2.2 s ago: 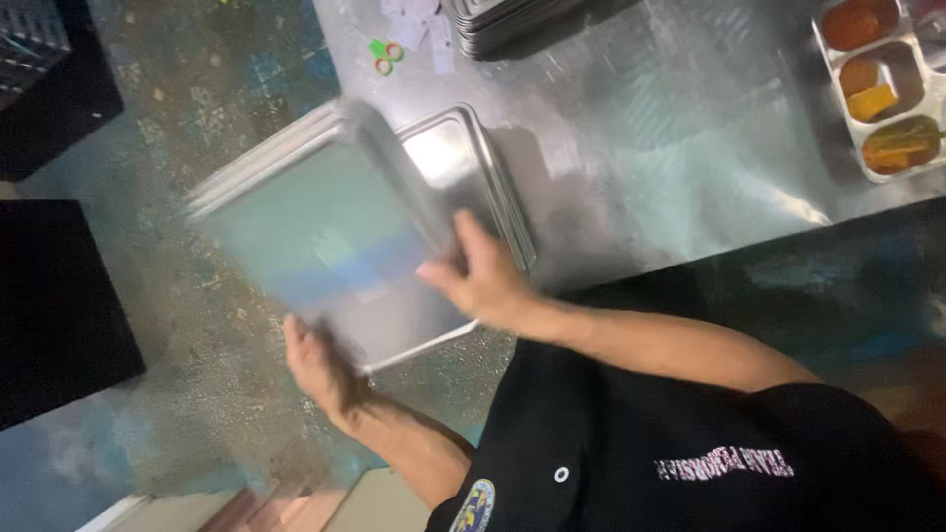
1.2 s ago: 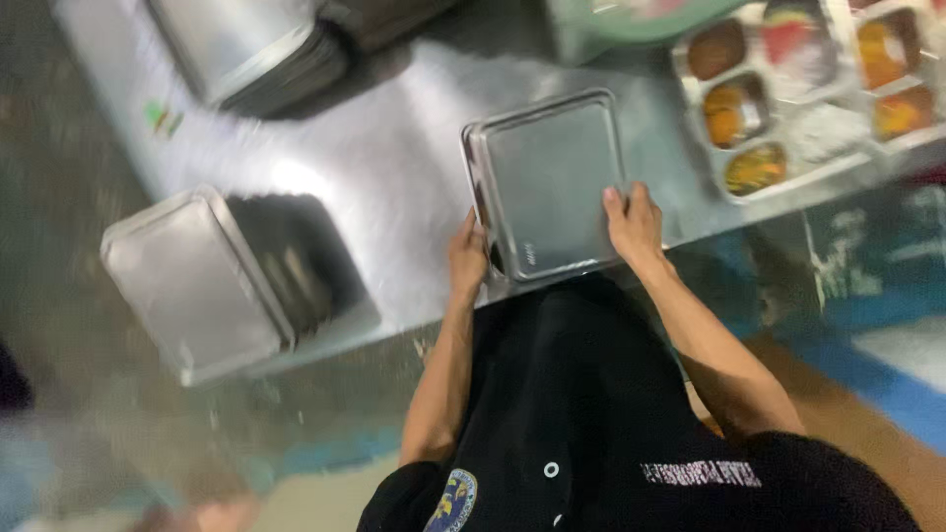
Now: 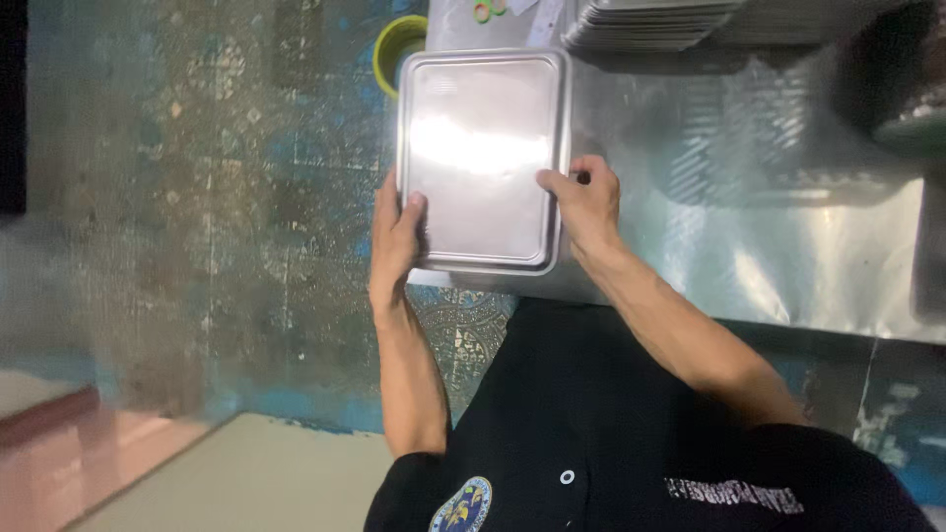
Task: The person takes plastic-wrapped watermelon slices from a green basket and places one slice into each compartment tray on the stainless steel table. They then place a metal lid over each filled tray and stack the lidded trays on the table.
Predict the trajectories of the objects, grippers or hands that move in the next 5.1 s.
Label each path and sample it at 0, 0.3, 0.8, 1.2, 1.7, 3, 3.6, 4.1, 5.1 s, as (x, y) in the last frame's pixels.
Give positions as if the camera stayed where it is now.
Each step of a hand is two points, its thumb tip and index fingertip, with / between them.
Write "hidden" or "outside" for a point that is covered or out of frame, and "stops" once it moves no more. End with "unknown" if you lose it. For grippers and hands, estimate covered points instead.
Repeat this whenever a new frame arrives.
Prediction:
bunch of steel lids: (482, 160) (409, 169) (902, 435) (933, 465) (768, 257) (449, 214) stops
filled compartment tray: (482, 170) (528, 143) hidden hidden hidden hidden hidden hidden hidden
filled compartment tray: outside outside outside outside (766, 242) hidden hidden hidden hidden
left hand: (414, 197)/(400, 164) (354, 229)/(332, 201) (785, 293)/(784, 289) (945, 303)/(923, 262) (696, 267)/(684, 252) (404, 242)/(347, 187) (576, 358)/(585, 343) outside (787, 387)/(739, 299)
right hand: (543, 178)/(565, 173) (498, 230)/(509, 228) (829, 402)/(799, 402) outside/(906, 469) (811, 268)/(814, 253) outside outside outside outside

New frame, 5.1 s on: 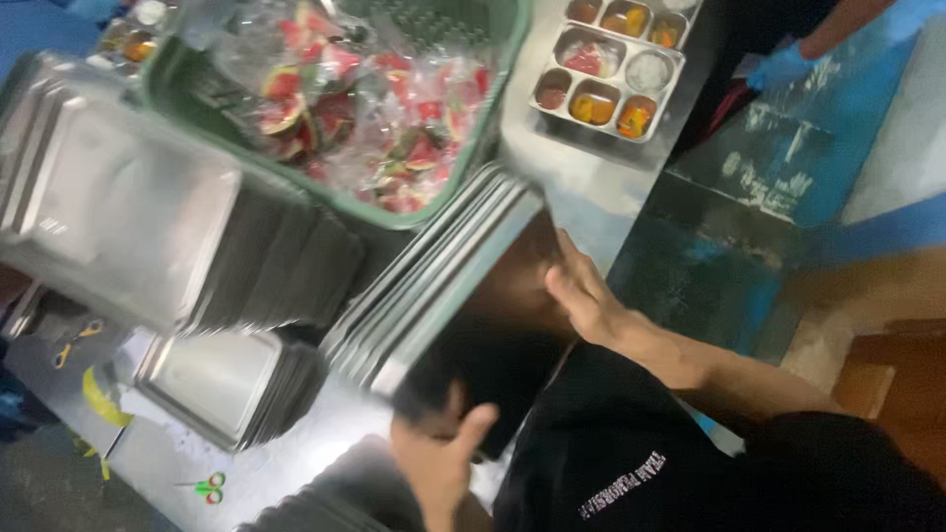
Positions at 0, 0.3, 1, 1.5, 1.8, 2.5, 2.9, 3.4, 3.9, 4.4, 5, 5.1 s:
bunch of steel lids: (451, 307) (735, 207) (571, 192) (495, 325) (451, 336) (423, 308) (512, 230) (461, 233) stops
steel lid: (210, 381) (210, 381) (210, 381) (210, 381) (210, 381) (210, 381) (163, 341) (125, 437) (236, 316) (425, 326) (396, 387) (387, 390)
filled compartment tray: (606, 84) (606, 84) (524, 224) (497, 326) (475, 339) (410, 377) (410, 377) (410, 377) (410, 377) (376, 392) (399, 389) (390, 392)
left hand: (489, 412)/(440, 393) (596, 155)/(590, 155) (519, 255)/(502, 250) (480, 371)/(474, 389) (447, 381)/(437, 397) (432, 369)/(405, 372) (252, 321)/(243, 317) outside/(36, 503) (133, 365)/(154, 341) (359, 403)/(364, 435) (389, 421)/(380, 447) (378, 400)/(355, 425)
right hand: (547, 260)/(526, 213) (667, 227)/(651, 253) (576, 155)/(595, 159) (507, 294)/(510, 279) (465, 306)/(460, 298) (447, 255)/(447, 261) (518, 192)/(545, 188) (298, 321)/(246, 222) (156, 232)/(101, 163) (421, 284)/(444, 274) (418, 357)/(420, 331) (433, 355)/(427, 314)

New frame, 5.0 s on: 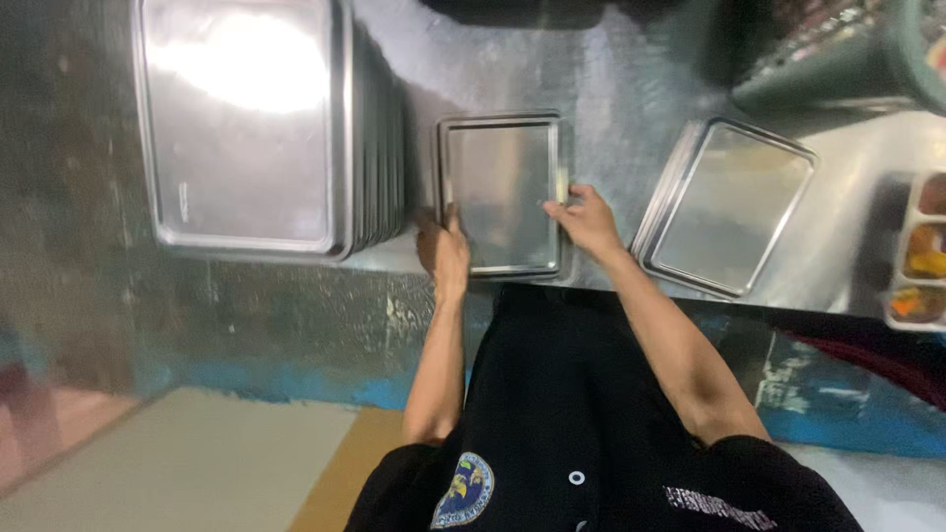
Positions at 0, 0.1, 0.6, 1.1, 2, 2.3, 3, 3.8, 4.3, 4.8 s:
bunch of steel lids: (727, 207) (727, 207) (652, 248) (570, 297) (707, 256) (627, 208) (657, 190) (528, 90) (543, 104) (551, 107)
steel lid: (500, 195) (498, 192) (465, 138) (479, 114) (479, 114) (479, 114) (479, 114) hidden hidden hidden
filled compartment tray: (500, 201) (497, 198) (467, 144) (480, 120) (480, 120) (480, 120) (480, 120) hidden hidden hidden
filled compartment tray: (922, 248) (922, 248) (922, 248) (922, 248) (739, 270) (669, 229) (642, 192) (498, 85) (515, 97) (530, 99)
left hand: (459, 202)/(424, 201) (482, 188)/(442, 171) (514, 182)/(506, 168) (537, 293)/(512, 306) (628, 233)/(613, 197) (568, 214)/(561, 204) (604, 239)/(562, 196) (491, 180)/(468, 171) (484, 203)/(473, 187) (492, 186)/(476, 177)
right hand: (539, 203)/(563, 185) (548, 219)/(588, 187) (634, 311)/(661, 293) (597, 349)/(593, 333) (781, 255)/(733, 253) (666, 211)/(681, 209) (704, 195)/(707, 180) (571, 87)/(594, 65) (588, 103)/(588, 87) (600, 92)/(590, 94)

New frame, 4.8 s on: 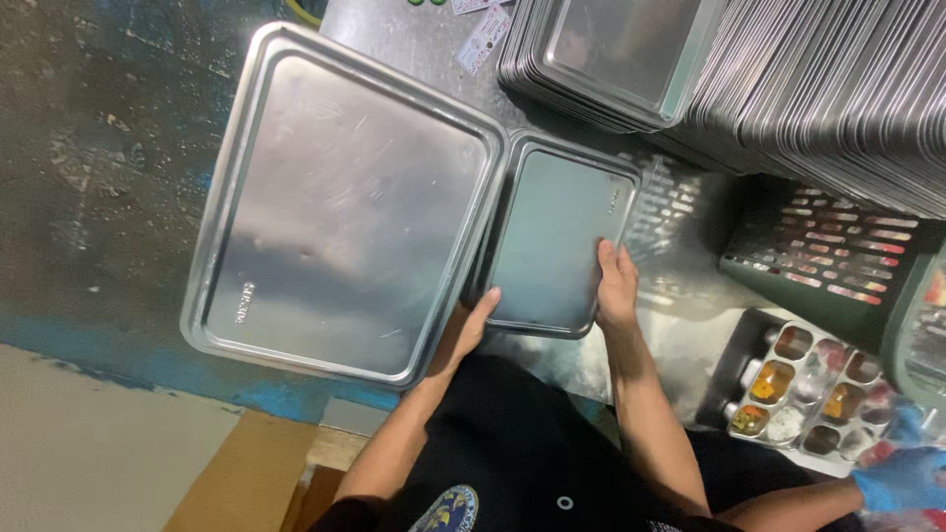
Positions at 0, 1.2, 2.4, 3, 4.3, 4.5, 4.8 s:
bunch of steel lids: (562, 236) (580, 225) outside outside (552, 390) (560, 415) (596, 424)
filled compartment tray: (559, 242) (579, 230) (499, 241) hidden hidden hidden hidden
filled compartment tray: (786, 384) (786, 384) (786, 384) (786, 384) (567, 392) (566, 419) (595, 431)
stack of lidded trays: hidden hidden (542, 264) (526, 245) (562, 269) stops
left hand: (495, 293)/(477, 272) (511, 246)/(488, 235) (582, 157)/(575, 145) (513, 222)/(495, 167) (498, 379)/(504, 358) (527, 434)/(510, 397) (542, 439)/(520, 409)
right hand: (605, 241)/(593, 233) (624, 254)/(625, 245) (575, 488)/(563, 463) (643, 490)/(627, 473) (585, 410)/(588, 387) (594, 436)/(603, 413) (634, 457)/(641, 430)

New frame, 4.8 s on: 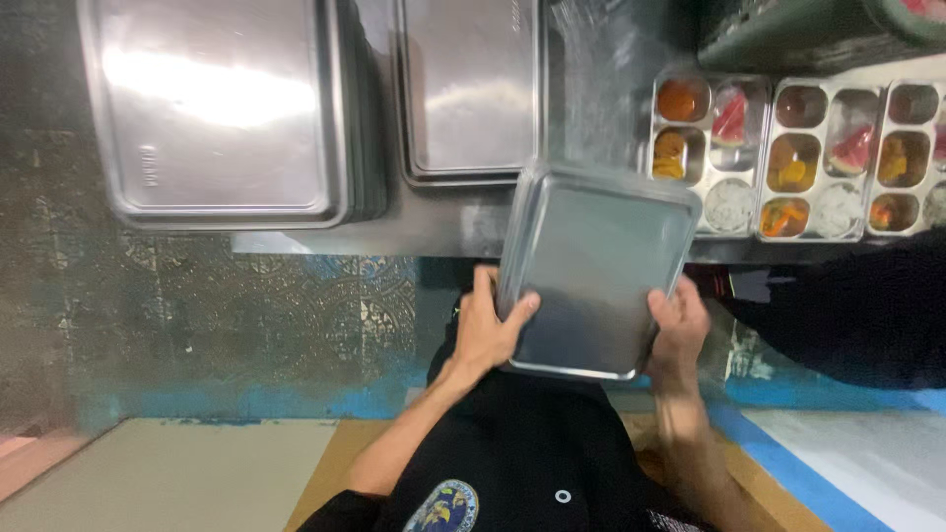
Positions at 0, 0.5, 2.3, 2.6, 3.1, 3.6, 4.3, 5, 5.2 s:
bunch of steel lids: (596, 273) (481, 45) (611, 389) (587, 411) (622, 356) (642, 358) (760, 311) (667, 283) (683, 270)
filled compartment tray: (594, 278) (475, 54) hidden hidden hidden hidden hidden hidden hidden
stack of lidded trays: (470, 86) hidden (496, 69) (466, 102) (459, 101) (448, 102) (433, 78) (439, 89) (418, 85)
left hand: (533, 299)/(506, 281) (421, 61)/(399, 68) outside (563, 67)/outside (531, 20)/outside (539, 32)/outside outside outside outside
right hand: (655, 298)/(659, 273) (536, 24)/(537, 27) (562, 332)/(561, 301) (554, 358)/(552, 329) (577, 340)/(573, 309) (612, 329)/(603, 299) (694, 262)/(692, 291) (670, 270)/(632, 252) (683, 249)/(646, 237)

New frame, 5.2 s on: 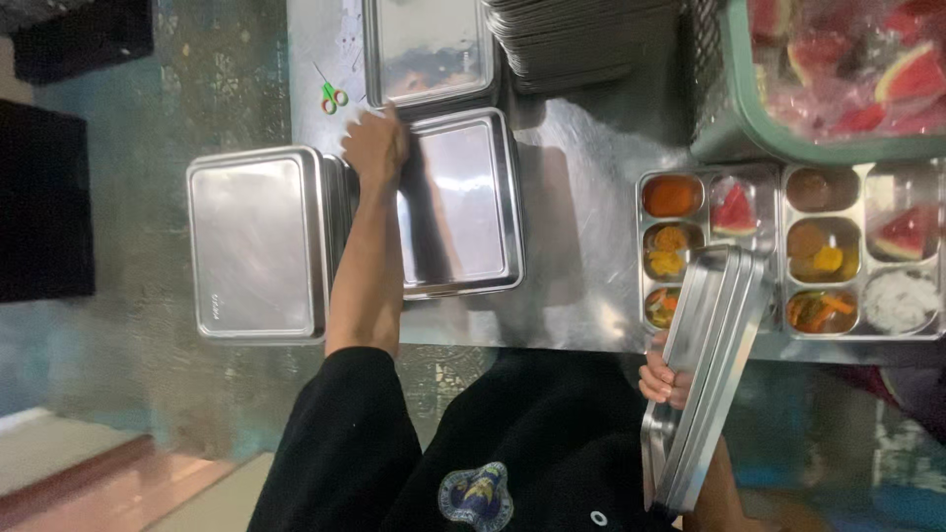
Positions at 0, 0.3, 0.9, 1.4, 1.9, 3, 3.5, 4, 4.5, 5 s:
bunch of steel lids: (704, 377) (745, 377) (769, 376) (784, 356) (652, 494) outside (893, 450) (770, 360) (611, 315) (594, 259)
filled compartment tray: (707, 244) (707, 244) (707, 244) (707, 244) (707, 244) (707, 244) (707, 244) (704, 264) (610, 300) (568, 273)
left hand: (393, 93)/(366, 106) (393, 100)/(397, 124) (515, 264)/(527, 233) (592, 313)/(603, 276) (473, 320)/(478, 289) (395, 299)/(406, 295) (383, 277)/(408, 282) (626, 276)/(615, 257) (568, 349)/(547, 314) (513, 346)/(473, 288)
right hand: (706, 352)/(657, 340) (692, 363)/(665, 329) (709, 353)/(683, 339) (783, 322)/(719, 322) (652, 434)/(628, 411) (695, 471)/(687, 437) (791, 414)/(768, 372) (833, 398)/(803, 376) (660, 338)/(671, 304) (671, 283)/(696, 240)

